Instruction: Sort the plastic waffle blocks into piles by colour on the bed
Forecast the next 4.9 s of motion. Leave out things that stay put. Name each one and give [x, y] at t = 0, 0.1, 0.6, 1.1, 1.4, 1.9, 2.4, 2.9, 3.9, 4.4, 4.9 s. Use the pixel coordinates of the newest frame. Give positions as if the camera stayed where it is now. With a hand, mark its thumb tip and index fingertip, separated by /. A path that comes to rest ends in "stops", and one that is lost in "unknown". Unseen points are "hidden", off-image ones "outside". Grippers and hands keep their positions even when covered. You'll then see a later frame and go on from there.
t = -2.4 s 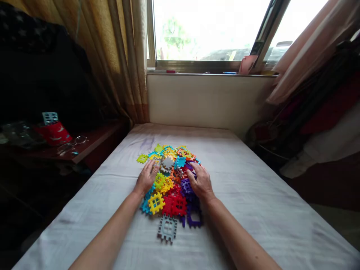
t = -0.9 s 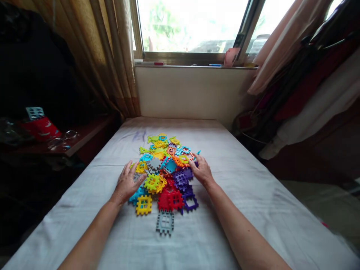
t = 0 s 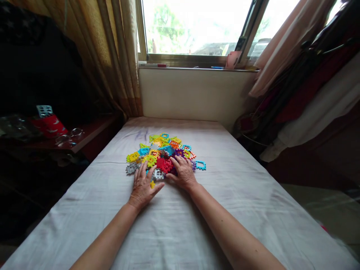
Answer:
light blue arch-frame waffle block: [201, 165] [201, 165] [199, 165] [186, 171] [184, 173] [185, 176] stops
purple open-frame waffle block: [185, 194] [185, 194] [185, 194] [185, 194] [185, 194] [184, 184] [200, 166] [204, 165] [206, 164] [206, 164] hidden
purple window waffle block: hidden hidden hidden hidden hidden hidden [174, 163] [174, 163] [172, 167] [202, 157] [205, 162]
left hand: [162, 182]/[156, 167] [163, 186]/[158, 168] [153, 179]/[155, 171] [151, 176]/[151, 167] [162, 188]/[164, 178] [155, 178]/[157, 177] [158, 180]/[160, 171] [164, 182]/[165, 174] [166, 184]/[168, 180] [166, 184]/[167, 182] [164, 183]/[166, 183]
right hand: [167, 174]/[169, 159] [168, 164]/[169, 154] [198, 166]/[198, 161] [190, 164]/[185, 161] [180, 173]/[179, 173] [182, 189]/[179, 177] [197, 168]/[198, 161] [200, 163]/[199, 160] [172, 173]/[172, 171] [209, 157]/[207, 157] [212, 161]/[209, 159]

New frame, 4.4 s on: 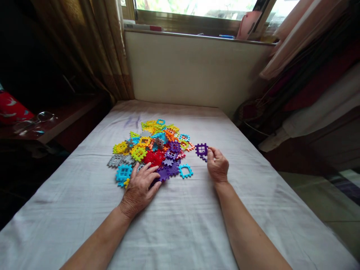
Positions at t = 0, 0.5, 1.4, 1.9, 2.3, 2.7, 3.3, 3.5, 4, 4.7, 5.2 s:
purple window waffle block: [175, 147] [175, 147] [175, 148] [185, 149] [217, 151] [213, 155] stops
solid purple waffle block: [163, 174] [163, 174] [153, 176] [157, 184] [157, 184] [157, 184] [157, 184] [157, 184] [159, 185] [186, 171] [214, 167]
left hand: [159, 182]/[160, 178] [157, 181]/[159, 179] [140, 172]/[144, 169] [142, 172]/[145, 167] [142, 172]/[146, 167] [142, 173]/[146, 167] [147, 178]/[152, 175] [148, 180]/[153, 177] [150, 181]/[154, 179] [149, 179]/[153, 176] [129, 168]/[132, 165]
right hand: [209, 150]/[206, 149] [211, 154]/[209, 151] [176, 156]/[178, 145] [182, 149]/[181, 145] [217, 148]/[219, 144] [218, 153]/[221, 149] [207, 158]/[209, 153] [203, 161]/[203, 155] [159, 196]/[160, 183] [194, 169]/[189, 165] [222, 162]/[219, 160]

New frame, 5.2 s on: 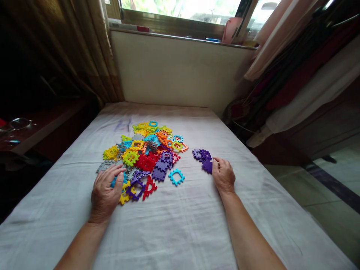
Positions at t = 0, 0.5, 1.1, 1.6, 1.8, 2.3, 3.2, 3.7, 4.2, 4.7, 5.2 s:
purple window waffle block: [166, 157] [166, 157] [166, 157] [169, 160] [195, 151] [210, 158] [207, 158] hidden hidden hidden hidden
purple waffle block: hidden hidden hidden hidden [164, 164] [164, 164] [163, 164] [178, 155] [207, 156] stops
right hand: [215, 161]/[212, 159] [212, 161]/[210, 161] [172, 162]/[172, 153] [171, 158]/[169, 157] [202, 148]/[198, 150] [217, 154]/[214, 156] [162, 173]/[163, 162] [178, 160]/[179, 152] [203, 156]/[206, 151] [206, 154]/[206, 150] [168, 170]/[165, 165]

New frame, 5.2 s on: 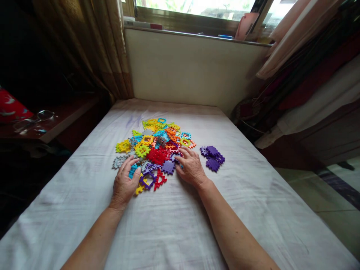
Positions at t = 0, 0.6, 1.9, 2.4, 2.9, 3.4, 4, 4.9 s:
solid purple waffle block: [176, 157] [176, 156] [208, 158] [208, 158] hidden hidden hidden hidden
solid purple waffle block: [168, 167] [168, 167] [167, 170] [169, 169] [181, 161] [224, 158] [224, 161] [224, 161]
purple lattice waffle block: hidden hidden hidden [152, 167] [152, 167] [152, 167] [152, 167] [210, 159]
red triangular waffle block: [160, 179] [160, 179] [160, 179] [160, 179] [176, 172] stops
left hand: [138, 168]/[138, 161] [138, 167]/[138, 160] [138, 167]/[138, 160] [138, 168]/[138, 161] [143, 170]/[143, 162] [147, 174]/[148, 168] [146, 173]/[146, 168] [147, 186]/[145, 172]
right hand: [176, 164]/[173, 159] [182, 156]/[179, 157] [165, 179]/[168, 169] [169, 176]/[170, 168] [183, 166]/[182, 156] [223, 161]/[225, 156] [194, 158]/[192, 155] [212, 154]/[211, 153]

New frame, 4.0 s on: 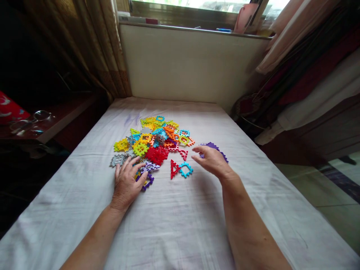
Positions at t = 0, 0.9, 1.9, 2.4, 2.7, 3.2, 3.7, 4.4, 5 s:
purple lattice waffle block: [151, 166] [209, 156] [208, 155] hidden hidden hidden hidden hidden hidden
purple open-frame waffle block: [147, 181] [145, 179] [153, 177] [178, 155] [187, 154] [200, 153] [212, 151] hidden hidden
bunch of purple waffle blocks: hidden hidden hidden hidden [209, 153] [209, 153] [209, 153] [214, 157] [211, 137]
left hand: [145, 171]/[145, 166] [146, 184]/[144, 170] [150, 174]/[150, 170] [147, 172]/[148, 164] [146, 172]/[148, 166] [144, 171]/[147, 166] [142, 170]/[146, 165] stops
right hand: [193, 156]/[191, 152] [211, 151]/[210, 150] [165, 175]/[163, 174] [183, 156]/[183, 163] unknown

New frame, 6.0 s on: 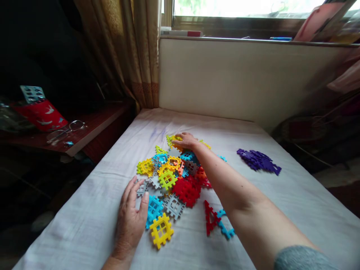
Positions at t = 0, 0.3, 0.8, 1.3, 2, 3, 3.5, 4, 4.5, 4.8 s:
pile of multicoloured waffle blocks: [174, 175] [177, 193] stops
purple open-frame waffle block: hidden hidden hidden [186, 160] [193, 153] [259, 160] hidden hidden hidden hidden
small purple waffle block: hidden hidden hidden hidden hidden hidden [204, 167] [206, 166] [252, 152] [255, 155]
right hand: [170, 142]/[175, 137] [169, 166]/[170, 156] [200, 150]/[203, 146] [194, 155]/[194, 154] [196, 153]/[195, 156] [192, 165]/[186, 164] [207, 169]/[208, 168] [203, 171]/[200, 163] [255, 150]/[253, 150] [249, 157]/[245, 154]

